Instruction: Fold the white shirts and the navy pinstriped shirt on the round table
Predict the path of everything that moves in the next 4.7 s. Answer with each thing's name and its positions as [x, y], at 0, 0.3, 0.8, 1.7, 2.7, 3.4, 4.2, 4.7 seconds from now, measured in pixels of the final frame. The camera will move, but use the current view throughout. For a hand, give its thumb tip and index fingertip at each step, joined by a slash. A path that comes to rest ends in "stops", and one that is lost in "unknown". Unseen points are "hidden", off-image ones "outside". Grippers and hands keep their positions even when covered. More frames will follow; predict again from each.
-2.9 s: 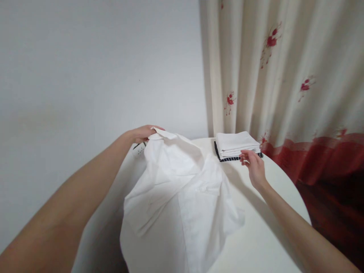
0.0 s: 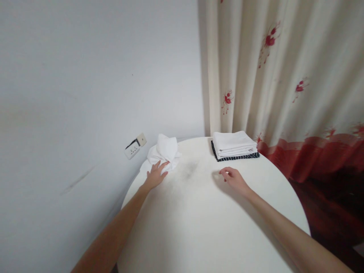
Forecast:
white shirt: [234, 140] [234, 140] [234, 140] [227, 137] [204, 176] [206, 175] [213, 187] [228, 222]
left hand: [167, 172]/[167, 163] [177, 167]/[175, 155] [186, 175]/[196, 164] [185, 169]/[190, 163] [190, 175]/[187, 167] [189, 173]/[190, 168] [235, 233]/[239, 231] [224, 198]/[222, 193]
right hand: [222, 172]/[220, 175] [219, 173]/[217, 177] [225, 166]/[222, 167] [240, 130]/[234, 126] [219, 177]/[213, 178] [214, 182]/[209, 184] [249, 175]/[242, 171] [248, 193]/[235, 183]

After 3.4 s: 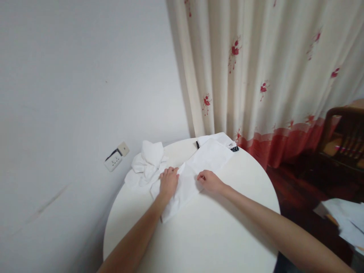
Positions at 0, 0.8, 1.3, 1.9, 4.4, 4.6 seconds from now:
white shirt: [193, 174] [198, 182] [216, 213] [218, 214] [181, 175] [175, 182]
left hand: [177, 175]/[178, 171] [220, 219]/[224, 216] [211, 192]/[209, 188] [216, 196]/[214, 193] [175, 181]/[157, 154] [180, 171]/[159, 150]
right hand: [201, 180]/[197, 182] [227, 166]/[221, 164] [231, 184]/[220, 177] [237, 196]/[236, 200] [186, 140]/[184, 140] unknown

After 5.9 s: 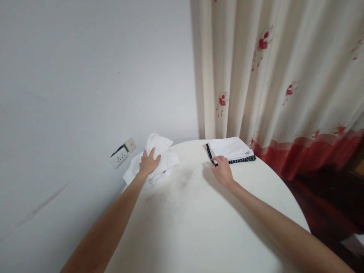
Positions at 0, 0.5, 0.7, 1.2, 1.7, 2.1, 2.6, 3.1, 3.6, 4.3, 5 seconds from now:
white shirt: [158, 156] [146, 168] stops
white shirt: [230, 148] [230, 148] [230, 149] [225, 145] [204, 178] [194, 204] [198, 203] [206, 209] [213, 256] [209, 249] [208, 254]
left hand: [160, 155]/[153, 148] [179, 179]/[183, 175] [184, 186]/[189, 184] [181, 183]/[186, 183] [169, 173]/[173, 176] [180, 190]/[181, 188] [177, 204]/[182, 198] [167, 218]/[173, 222] [195, 240]/[202, 226] [193, 188]/[198, 187] [190, 191]/[194, 190]
right hand: [214, 167]/[211, 161] [225, 157]/[225, 158] [228, 156]/[229, 157] [228, 147]/[228, 150] [188, 210]/[191, 212] [187, 205]/[183, 206] [217, 170]/[215, 170] [255, 225]/[250, 226] [234, 217]/[226, 204] [219, 195]/[216, 195] [234, 248]/[238, 249]

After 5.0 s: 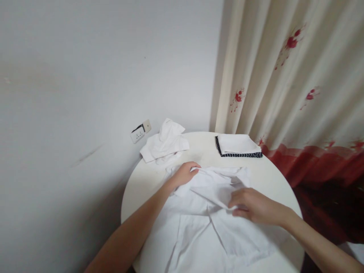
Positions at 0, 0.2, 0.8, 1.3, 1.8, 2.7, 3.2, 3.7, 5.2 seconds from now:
white shirt: [209, 216] [210, 218] [210, 211] [211, 212] [213, 211] [215, 209] [217, 196] [220, 162] hidden
left hand: [197, 170]/[201, 170] [194, 170]/[201, 165] [203, 188]/[206, 188] [203, 187]/[209, 177] [203, 181]/[212, 166] [205, 175]/[210, 166] [216, 124]/[216, 118] [194, 112]/[190, 105] unknown
right hand: [233, 214]/[235, 216] [227, 195]/[227, 199] [223, 173]/[220, 173] [220, 182]/[217, 175] [230, 162]/[230, 168] [226, 168]/[221, 167] [225, 186]/[214, 164] [233, 154]/[230, 151] [211, 180]/[207, 177]

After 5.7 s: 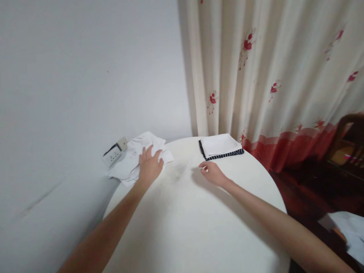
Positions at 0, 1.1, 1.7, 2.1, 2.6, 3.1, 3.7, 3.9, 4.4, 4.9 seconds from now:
white shirt: [221, 145] [201, 177] [205, 184] [204, 185] [201, 188] [199, 191] [179, 193] [177, 195] [179, 193] [194, 211]
left hand: [162, 160]/[162, 152] [173, 176]/[175, 171] [186, 189]/[188, 176] [186, 190]/[188, 176] [181, 175]/[186, 177] [188, 186]/[187, 173] [148, 178]/[151, 172] [155, 187]/[162, 178] [159, 196]/[167, 186] [168, 242]/[180, 224]
right hand: [203, 171]/[199, 169] [185, 191]/[182, 195] [213, 164]/[213, 160] [214, 164]/[215, 164] [193, 196]/[194, 196] [191, 183]/[190, 187] [190, 204]/[188, 189] [190, 216]/[184, 196] [206, 199]/[194, 195] [246, 210]/[235, 215]

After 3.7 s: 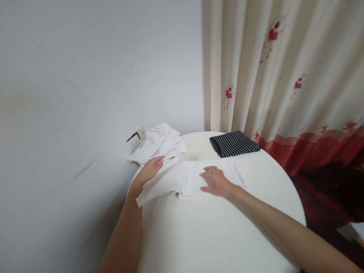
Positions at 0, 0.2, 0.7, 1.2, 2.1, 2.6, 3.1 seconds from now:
white shirt: [192, 180] [191, 180] [193, 179] [207, 197] [210, 211] stops
left hand: [166, 163]/[167, 158] [173, 170]/[178, 163] [176, 179]/[183, 172] [184, 218]/[194, 205] [196, 171]/[201, 163] [201, 170]/[204, 172] [207, 182]/[210, 168]
right hand: [203, 190]/[201, 176] [203, 200]/[197, 182] [218, 187]/[207, 183] [260, 200]/[248, 204] [232, 161]/[225, 154] [223, 169]/[222, 172] [221, 166]/[220, 171]

